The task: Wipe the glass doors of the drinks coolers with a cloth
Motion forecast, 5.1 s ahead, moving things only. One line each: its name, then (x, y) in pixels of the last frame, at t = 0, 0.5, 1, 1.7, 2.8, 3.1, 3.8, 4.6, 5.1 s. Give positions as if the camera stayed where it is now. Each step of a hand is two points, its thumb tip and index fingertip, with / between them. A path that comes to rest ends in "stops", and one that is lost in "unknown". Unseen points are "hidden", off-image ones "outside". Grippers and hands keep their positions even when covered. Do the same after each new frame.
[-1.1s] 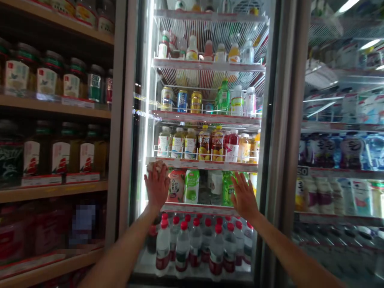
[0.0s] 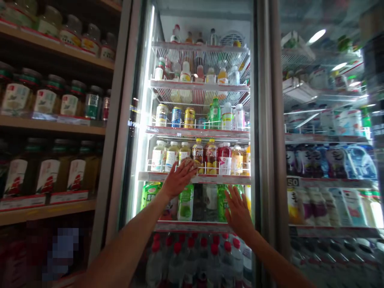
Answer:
small beige patterned cloth: (188, 166) (196, 166) (195, 159) (219, 164) (232, 186) (197, 194) (217, 196) (208, 202) (247, 205)
left hand: (188, 175)/(195, 167) (197, 177)/(197, 162) (178, 189)/(169, 168) (178, 187)/(170, 169) (180, 202)/(176, 182) (179, 203)/(176, 182) (178, 211)/(176, 188) (180, 218)/(178, 193) (181, 217)/(178, 195)
right hand: (229, 206)/(225, 190) (200, 185)/(196, 169) (191, 169)/(187, 158) (217, 174)/(212, 163) (225, 193)/(223, 180) (194, 205)/(188, 192) (216, 208)/(210, 194) (209, 217)/(203, 204) (242, 214)/(240, 200)

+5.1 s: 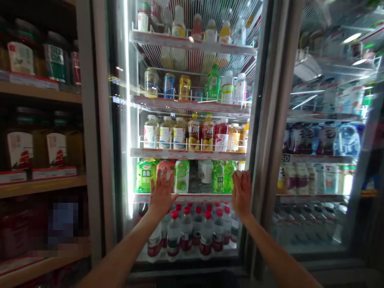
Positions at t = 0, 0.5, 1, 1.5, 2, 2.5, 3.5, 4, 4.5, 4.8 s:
small beige patterned cloth: (241, 179) (236, 183) (194, 191) (180, 201) (161, 177) (151, 159) (166, 157) (194, 152) (227, 135) (229, 150)
left hand: (177, 191)/(173, 171) (177, 191)/(173, 174) (167, 197)/(166, 179) (143, 197)/(142, 178) (126, 195)/(124, 174) (119, 192)/(118, 170) (141, 169)/(138, 148) (170, 163)/(166, 140) (188, 158)/(183, 136) unknown
right hand: (235, 187)/(234, 175) (233, 190)/(229, 177) (195, 198)/(185, 191) (181, 207)/(170, 203) (162, 190)/(152, 184) (151, 174)/(141, 167) (168, 164)/(157, 159) (196, 158)/(185, 155) (226, 146)/(218, 137) (234, 157)/(222, 150)

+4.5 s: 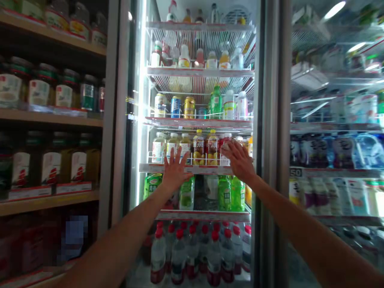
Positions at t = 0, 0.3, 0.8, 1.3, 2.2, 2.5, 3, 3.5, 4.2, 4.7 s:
small beige patterned cloth: (230, 150) (233, 165) (229, 154) (243, 144) (221, 147) (215, 159) (226, 153) (234, 165) (244, 197) (216, 191)
right hand: (230, 161)/(221, 152) (239, 172)/(227, 165) (228, 164)/(219, 153) (235, 152)/(233, 138) (217, 159)/(212, 148) (216, 167)/(207, 159) (223, 164)/(217, 154) (232, 179)/(225, 168) (243, 204)/(236, 191) (219, 203)/(208, 195)

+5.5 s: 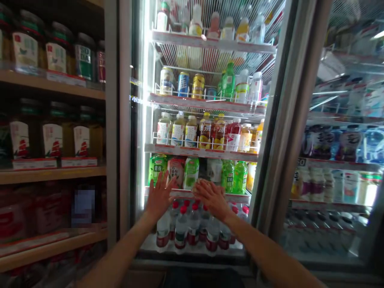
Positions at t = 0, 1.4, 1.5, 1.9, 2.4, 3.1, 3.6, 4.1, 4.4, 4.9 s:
small beige patterned cloth: (202, 190) (170, 180) (167, 195) (153, 195) (147, 206) (202, 193) (221, 199) (241, 179) (255, 190) (245, 189)
left hand: (175, 193)/(176, 177) (144, 201)/(147, 182) (143, 202)/(146, 184) (132, 202)/(135, 184) (124, 203)/(124, 184) (178, 194)/(180, 175) (203, 194)/(206, 175) stops
right hand: (202, 198)/(193, 191) (170, 194)/(160, 186) (166, 201)/(155, 195) (151, 202)/(142, 195) (143, 214)/(135, 210) (204, 200)/(193, 193) (223, 202)/(212, 196) (240, 186)/(234, 175) (251, 195)/(250, 182) (242, 192)/(238, 179)

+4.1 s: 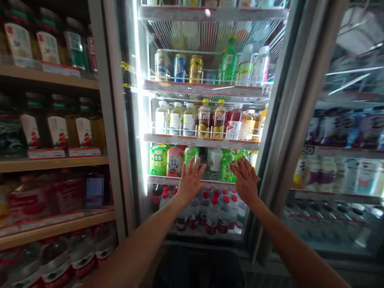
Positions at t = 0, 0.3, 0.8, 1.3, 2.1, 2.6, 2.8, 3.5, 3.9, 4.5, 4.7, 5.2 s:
small beige patterned cloth: (240, 168) (254, 179) (243, 178) (226, 155) (216, 139) (212, 136) (208, 133) (206, 136) (173, 130) (205, 137) (176, 129) (199, 137)
left hand: (204, 183)/(206, 165) (203, 182)/(206, 165) (203, 181)/(205, 165) (205, 174)/(205, 160) (220, 147)/(224, 134) (217, 147)/(220, 134) (214, 141)/(216, 128) (210, 146)/(213, 134) (184, 135)/(181, 123) (210, 148)/(213, 135) (185, 135)/(184, 122) (204, 144)/(205, 132)
right hand: (238, 175)/(232, 164) (250, 184)/(248, 171) (241, 181)/(235, 168) (220, 160)/(226, 146) (254, 137)/(260, 123) (253, 138)/(260, 124) (252, 139)/(261, 124) (238, 141)/(239, 126) stops

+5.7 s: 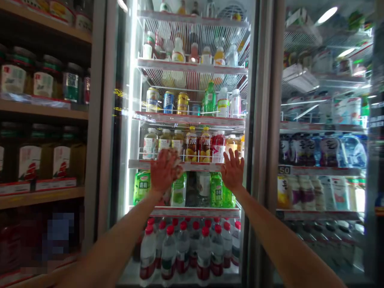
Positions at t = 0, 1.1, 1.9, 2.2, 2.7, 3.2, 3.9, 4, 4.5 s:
small beige patterned cloth: (171, 162) (162, 162) (194, 165) (169, 148) (179, 152) (176, 156) (177, 167) (152, 161) (139, 164)
left hand: (178, 168)/(176, 156) (171, 166)/(169, 154) (198, 175)/(200, 162) (179, 157)/(177, 145) (185, 161)/(185, 149) (185, 164)/(183, 151) (181, 177)/(184, 165) (162, 165)/(159, 154) (153, 166)/(147, 155)

